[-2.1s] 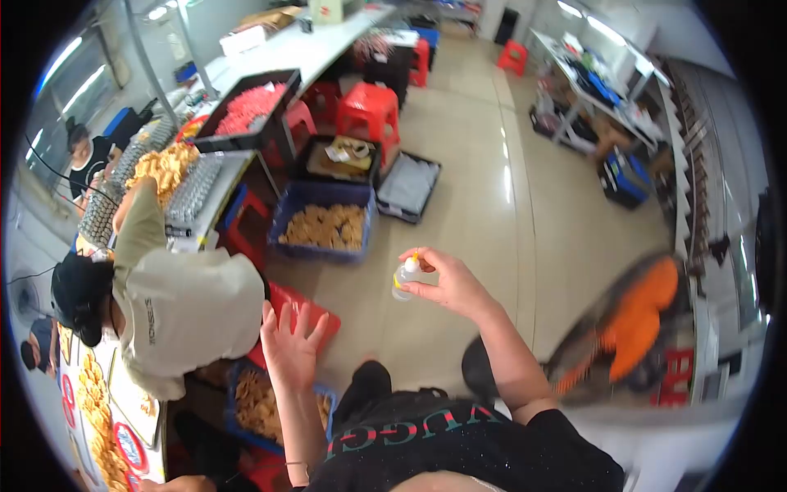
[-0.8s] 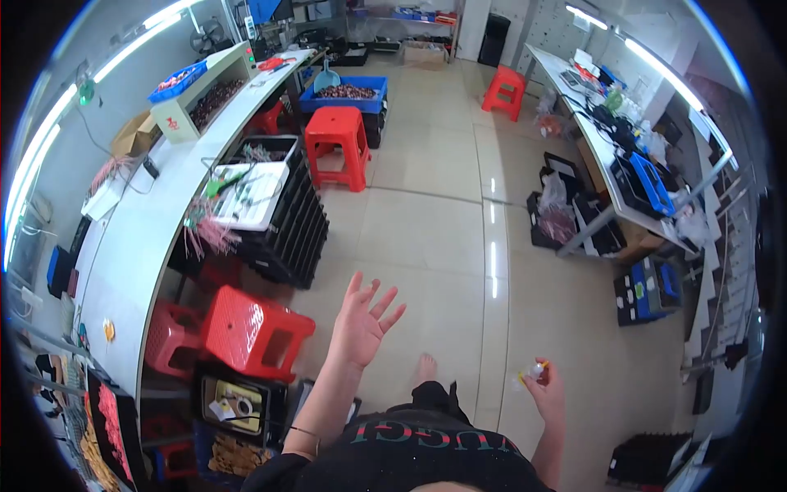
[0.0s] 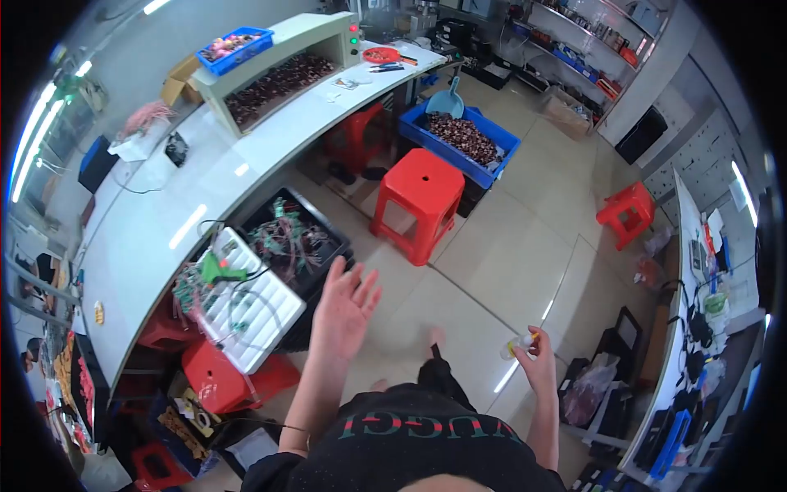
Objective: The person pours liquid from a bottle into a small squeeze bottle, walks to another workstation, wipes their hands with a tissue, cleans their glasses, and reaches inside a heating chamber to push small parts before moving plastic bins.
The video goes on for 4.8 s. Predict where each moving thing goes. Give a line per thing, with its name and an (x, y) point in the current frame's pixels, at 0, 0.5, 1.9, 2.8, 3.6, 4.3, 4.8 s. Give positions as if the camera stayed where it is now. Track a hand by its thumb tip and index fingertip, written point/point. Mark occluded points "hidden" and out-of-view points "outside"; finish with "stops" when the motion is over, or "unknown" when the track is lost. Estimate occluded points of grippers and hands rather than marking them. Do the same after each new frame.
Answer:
small clear bottle with yellow cap: (519, 344) (426, 141) (353, 61) stops
left hand: (343, 278)/(341, 257) (327, 180)/(319, 185) (277, 82)/(274, 87) (319, 82)/(314, 85) (332, 79)/(332, 81) (335, 82)/(330, 80) (333, 86)/(331, 86)
right hand: (515, 350)/(530, 329) (428, 146)/(426, 128) (362, 62)/(365, 55) (318, 81)/(319, 88) (363, 65)/(349, 83) (336, 90)/(335, 97) (338, 84)/(336, 89)

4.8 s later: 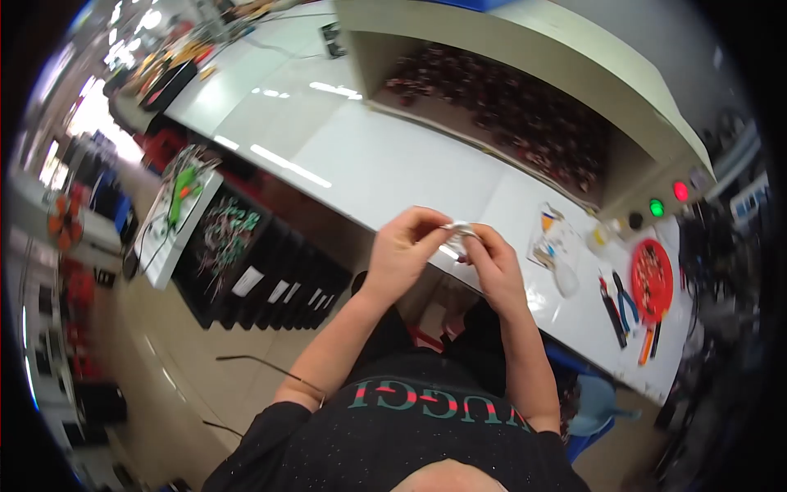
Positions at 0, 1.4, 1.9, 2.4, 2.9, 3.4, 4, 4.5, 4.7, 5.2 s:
small clear bottle with yellow cap: (603, 235) (603, 235) (620, 240) (680, 339) stops
crumpled white tissue: (459, 234) (472, 198) (472, 198) (472, 198) (472, 198) (453, 191) (431, 183) (442, 187) (442, 190) (444, 197)
metal-framed eyeglasses: hidden hidden hidden hidden hidden hidden hidden (320, 392) (314, 391) (307, 374)
left hand: (446, 229)/(446, 222) (423, 207)/(435, 190) (458, 212)/(463, 196) (474, 214)/(479, 197) (439, 192)/(447, 181) (456, 205)/(447, 184) (440, 178)/(449, 174) (443, 191)/(424, 159) (435, 186)/(419, 157) (442, 93)/(459, 99)
right hand: (469, 237)/(458, 237) (539, 238)/(563, 218) (605, 239)/(638, 227) (675, 328)/(693, 338) (528, 229)/(531, 195) (460, 191)/(450, 203) (506, 223)/(448, 214) (328, 393)/(307, 347) (312, 376)/(298, 339) (336, 369)/(324, 350)

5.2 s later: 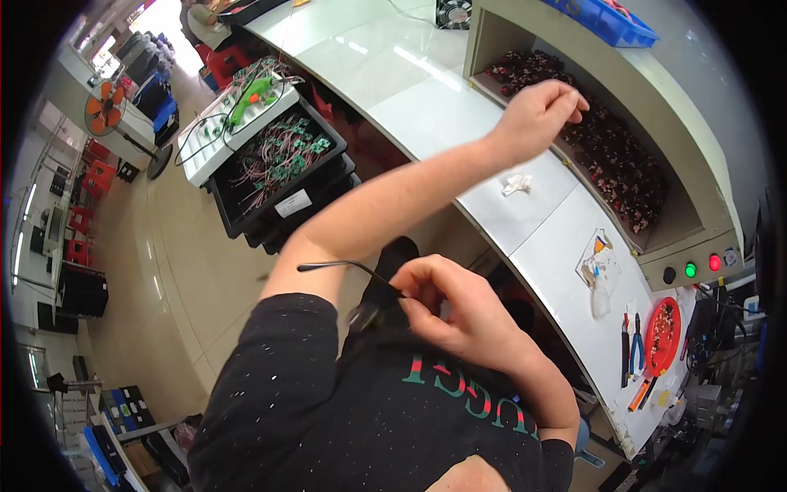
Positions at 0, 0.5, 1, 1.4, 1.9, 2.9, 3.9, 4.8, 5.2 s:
metal-framed eyeglasses: (375, 305) (558, 292) (625, 380) (632, 434) hidden hidden hidden hidden hidden
pile of small dark plastic parts: (596, 138) (596, 138) (596, 138) (596, 138) (596, 138) (594, 128) (576, 133) (619, 154) (602, 174)
left hand: (576, 97)/(582, 108) (419, 96)/(420, 68) (568, 325)/(594, 334) (578, 472)/(569, 421) unknown
right hand: (410, 308)/(403, 284) (611, 328)/(631, 303) (656, 470)/(678, 455) unknown

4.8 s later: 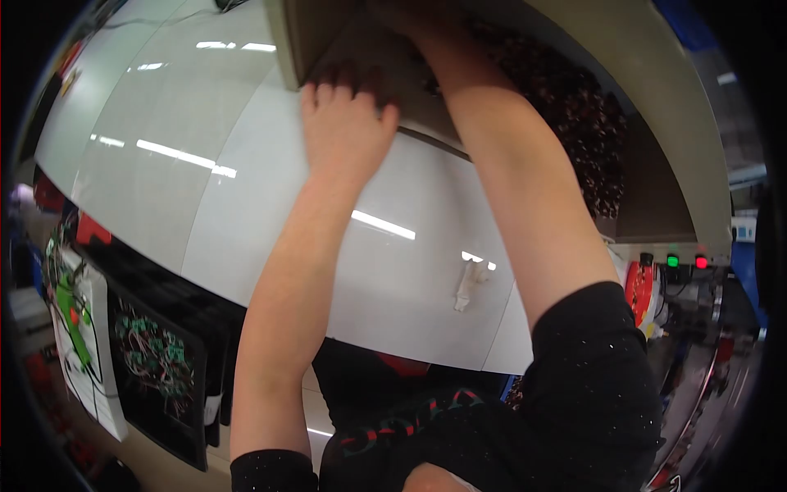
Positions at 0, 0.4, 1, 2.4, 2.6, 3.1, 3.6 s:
pile of small dark plastic parts: (566, 111) (530, 124) (591, 143) (593, 189) stops
left hand: (389, 102)/(373, 69) (387, 102)/(375, 67) (387, 102)/(373, 68) (589, 440)/(624, 426) (607, 461)/(631, 453) (628, 385)/(643, 382) (622, 371)/(633, 364)
right hand: outside (520, 62)/(536, 54) (466, 92)/(467, 70) (518, 451)/(503, 447) (529, 437)/(516, 434) (582, 418)/(575, 416) (557, 396)/(550, 397)

